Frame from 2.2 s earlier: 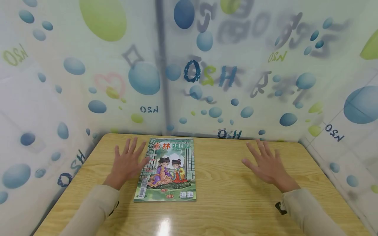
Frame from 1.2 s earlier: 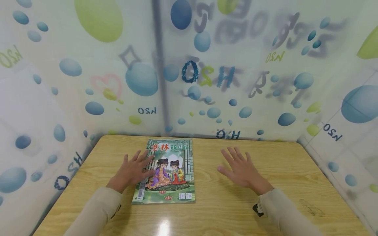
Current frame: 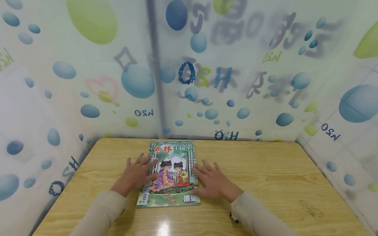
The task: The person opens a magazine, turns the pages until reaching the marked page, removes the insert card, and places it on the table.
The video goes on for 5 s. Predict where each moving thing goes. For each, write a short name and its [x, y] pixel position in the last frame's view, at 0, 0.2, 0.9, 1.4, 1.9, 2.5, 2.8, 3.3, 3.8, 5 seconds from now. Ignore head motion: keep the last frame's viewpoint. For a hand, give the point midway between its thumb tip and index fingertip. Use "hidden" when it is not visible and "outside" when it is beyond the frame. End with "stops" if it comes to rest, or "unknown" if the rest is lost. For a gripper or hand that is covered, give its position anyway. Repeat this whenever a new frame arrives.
green illustrated magazine: [169, 173] [172, 173] [178, 173] [188, 176] [199, 177] [202, 178] stops
right hand: [188, 178] [188, 182] [195, 186] unknown

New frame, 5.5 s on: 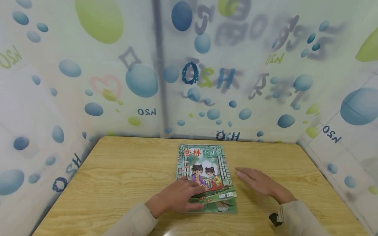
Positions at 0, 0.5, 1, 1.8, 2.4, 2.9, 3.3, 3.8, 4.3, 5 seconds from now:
green illustrated magazine: [204, 178] [204, 177] [204, 177] [201, 175] [192, 172] [187, 172] [187, 172] [187, 174] stops
left hand: [202, 198] [203, 186] [194, 182] [187, 181] [180, 179] [180, 182] [179, 183] [180, 187] [180, 188] [183, 189]
right hand: [233, 172] [226, 188] [223, 195] stops

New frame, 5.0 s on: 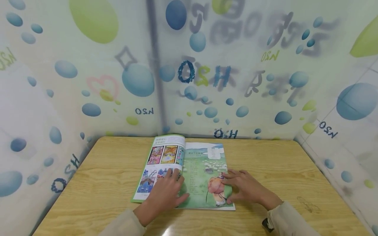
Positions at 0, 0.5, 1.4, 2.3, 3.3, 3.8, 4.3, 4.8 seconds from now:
left hand: [181, 188] [186, 193] [184, 190] [185, 175] [186, 186] [181, 183] [178, 185] [178, 185]
right hand: [220, 191] [218, 189] [228, 167] [221, 194] unknown

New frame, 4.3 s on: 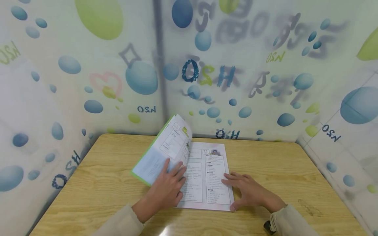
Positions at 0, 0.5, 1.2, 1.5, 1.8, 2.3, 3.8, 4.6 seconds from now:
left hand: [179, 185] [179, 185] [180, 187] [180, 186] [181, 187] [185, 191] [187, 180] [189, 181]

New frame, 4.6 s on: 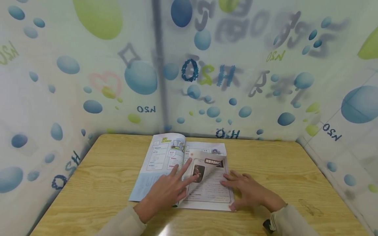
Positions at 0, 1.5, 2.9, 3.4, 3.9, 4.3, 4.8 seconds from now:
left hand: [189, 181] [181, 183] [178, 184] [178, 184] [181, 186] [182, 187] [184, 191]

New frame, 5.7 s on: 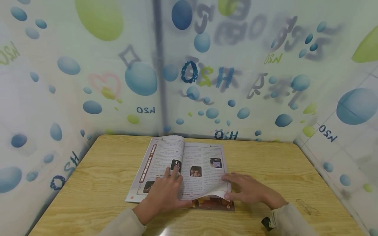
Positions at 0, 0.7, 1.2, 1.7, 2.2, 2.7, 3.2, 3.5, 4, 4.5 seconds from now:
left hand: [182, 190] [186, 180] [188, 181] [186, 185] [185, 182] [180, 180] [180, 186] stops
right hand: [221, 184] [225, 194] stops

